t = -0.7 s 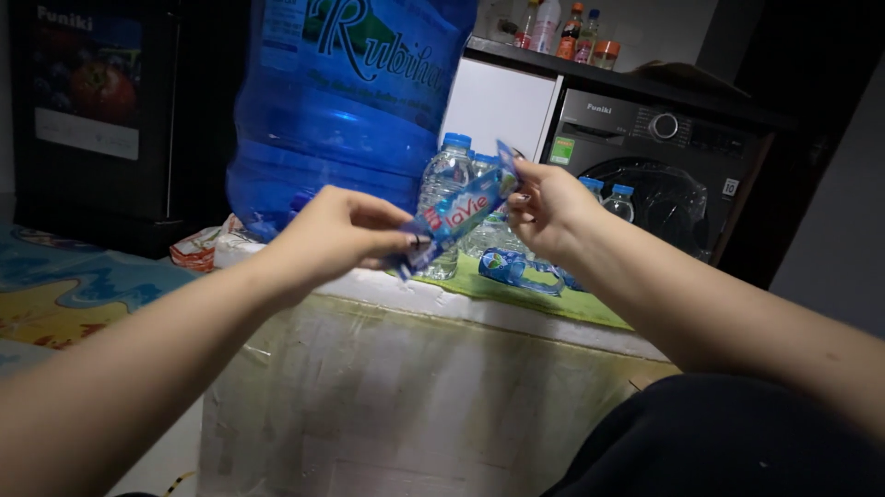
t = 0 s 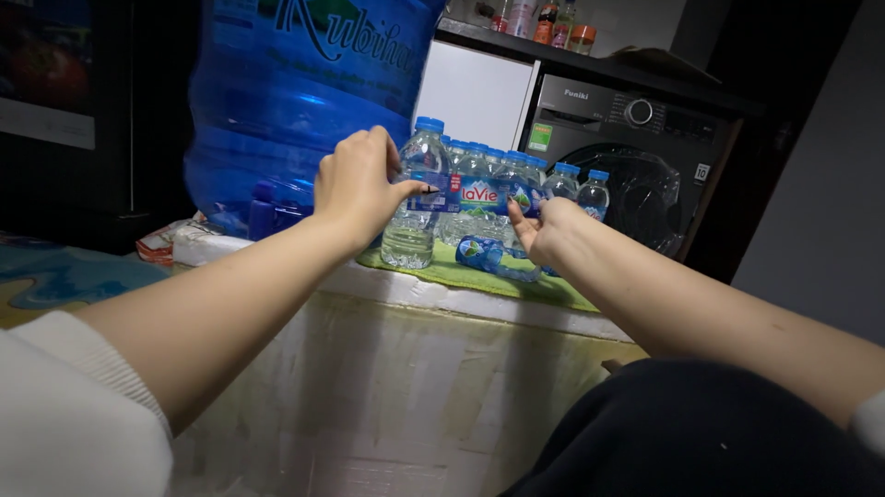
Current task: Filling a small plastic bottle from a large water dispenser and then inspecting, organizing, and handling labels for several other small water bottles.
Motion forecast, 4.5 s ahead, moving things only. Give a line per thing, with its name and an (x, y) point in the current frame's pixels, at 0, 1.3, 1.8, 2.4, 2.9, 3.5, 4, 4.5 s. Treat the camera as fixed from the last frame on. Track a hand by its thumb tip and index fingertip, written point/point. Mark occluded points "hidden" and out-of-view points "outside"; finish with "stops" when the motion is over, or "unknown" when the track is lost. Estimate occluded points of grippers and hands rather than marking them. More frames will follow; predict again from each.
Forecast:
small clear water bottle with blue cap: (416, 196) (396, 193) (346, 185) (433, 205) (404, 190) (381, 193) (381, 202) (382, 206)
blue LaVie bottle label: (473, 195) (411, 160) (359, 150) (443, 183) (412, 167) (387, 163) (390, 165) (395, 163)
left hand: (420, 193)/(392, 176) (364, 148)/(393, 184) (291, 141)/(335, 156) (413, 158)/(430, 177) (390, 143)/(377, 158) (389, 147)/(335, 163) (389, 141)/(336, 171) (393, 127)/(343, 166)
right hand: (545, 208)/(534, 213) (478, 194)/(472, 197) (436, 192)/(434, 197) (404, 194)/(401, 200) (441, 184)/(438, 189) (388, 173)/(394, 171) (399, 176)/(392, 201) (404, 163)/(391, 193)

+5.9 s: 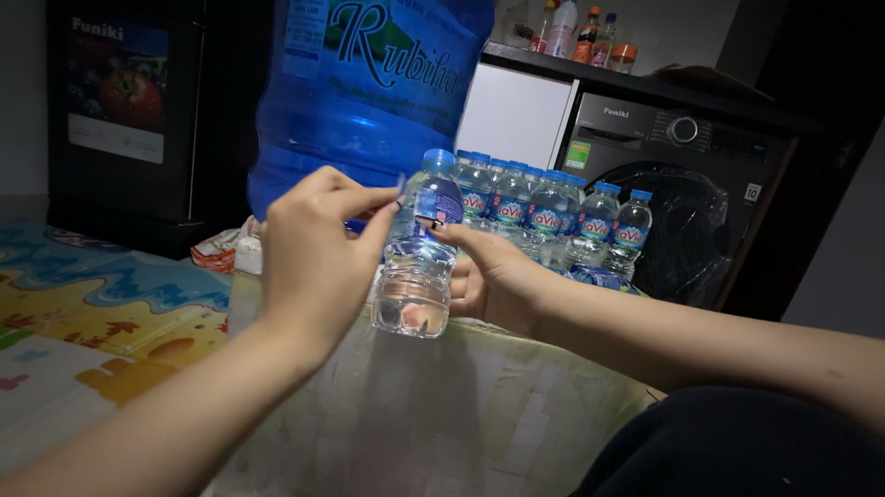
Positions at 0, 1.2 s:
left hand: (387, 209)/(390, 191) (398, 256)/(431, 208)

